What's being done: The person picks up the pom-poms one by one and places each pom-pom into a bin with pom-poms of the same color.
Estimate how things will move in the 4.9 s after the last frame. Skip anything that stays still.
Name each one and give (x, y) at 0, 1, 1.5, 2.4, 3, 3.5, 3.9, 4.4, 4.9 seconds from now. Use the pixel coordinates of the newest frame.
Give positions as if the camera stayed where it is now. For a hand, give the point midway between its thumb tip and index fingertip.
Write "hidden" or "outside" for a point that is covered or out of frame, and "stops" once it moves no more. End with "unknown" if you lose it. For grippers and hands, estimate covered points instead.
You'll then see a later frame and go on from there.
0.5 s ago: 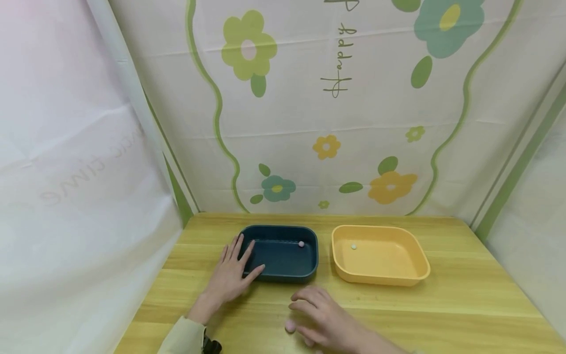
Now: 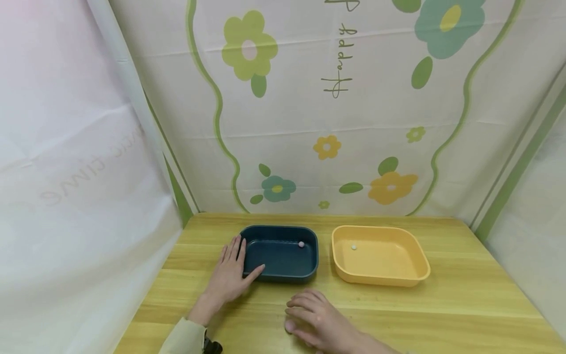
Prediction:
large pink pom-pom: (289, 325) (289, 325) (288, 326) (290, 325) (296, 320) (298, 319) (300, 317) (302, 316) (305, 312)
right hand: (287, 326) (284, 329) (284, 333) (287, 329) (292, 326) (295, 323) (297, 321) (299, 321) (301, 318)

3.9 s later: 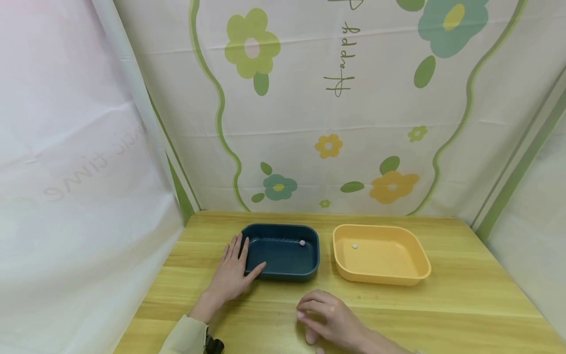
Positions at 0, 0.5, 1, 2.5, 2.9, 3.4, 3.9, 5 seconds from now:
large pink pom-pom: (301, 315) (303, 314) (306, 310) (305, 287) (303, 278) (305, 265) (304, 255) (303, 248)
right hand: (298, 319) (300, 318) (302, 316) (302, 292) (300, 282) (302, 270) (304, 259) (301, 251)

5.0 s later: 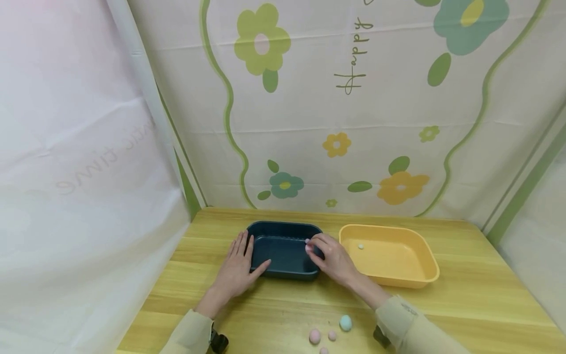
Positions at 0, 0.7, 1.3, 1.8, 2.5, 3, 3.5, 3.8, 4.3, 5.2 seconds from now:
large pink pom-pom: (309, 248) hidden hidden (316, 260) stops
large pink pom-pom: (315, 336) (315, 336) (315, 336) (315, 336) (315, 336) (315, 336) (315, 336) (314, 336) (315, 336) (318, 324)
right hand: (307, 251) (306, 255) (302, 266) (303, 285) (304, 317) (303, 335) (306, 339) (307, 342) (309, 343) (313, 327)

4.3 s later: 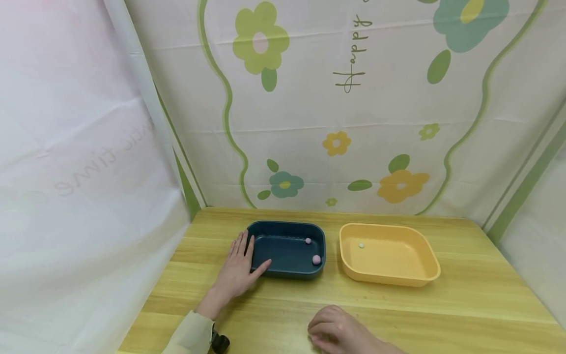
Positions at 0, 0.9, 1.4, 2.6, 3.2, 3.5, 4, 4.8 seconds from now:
large pink pom-pom: (316, 335) (318, 323) (321, 309) (319, 287) (315, 272) (314, 265) (310, 255) (306, 245)
right hand: (310, 343) (314, 327) (317, 312) (314, 291) (311, 275) (311, 269) (308, 260) (303, 247)

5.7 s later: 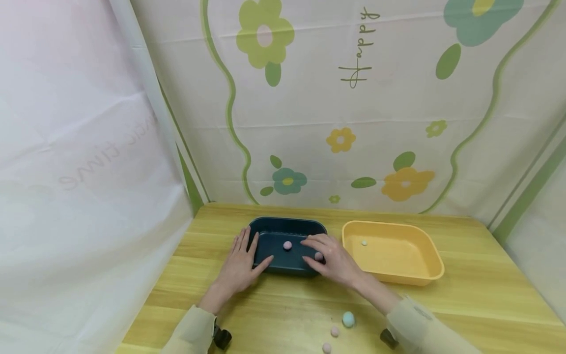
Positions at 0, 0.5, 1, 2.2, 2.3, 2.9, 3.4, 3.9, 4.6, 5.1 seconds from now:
small pink pom-pom: (335, 331) (335, 331) (335, 331) (335, 331) (335, 331) (334, 331) (335, 331) (335, 326) (335, 316) (335, 312)
right hand: (303, 255) (307, 280) (322, 312) (331, 337) (331, 336) (332, 340) (332, 340) (332, 332) (333, 321) (333, 318)

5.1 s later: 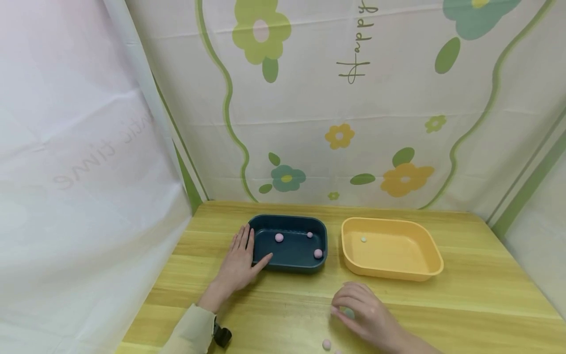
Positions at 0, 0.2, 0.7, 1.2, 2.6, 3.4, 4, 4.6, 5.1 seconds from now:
small pink pom-pom: (334, 310) (334, 308) (336, 289) (332, 279) (323, 254) (310, 238) (307, 235) hidden hidden
right hand: (332, 315) (333, 313) (334, 294) (331, 283) (321, 258) (309, 241) (306, 238) (309, 253) (313, 275)

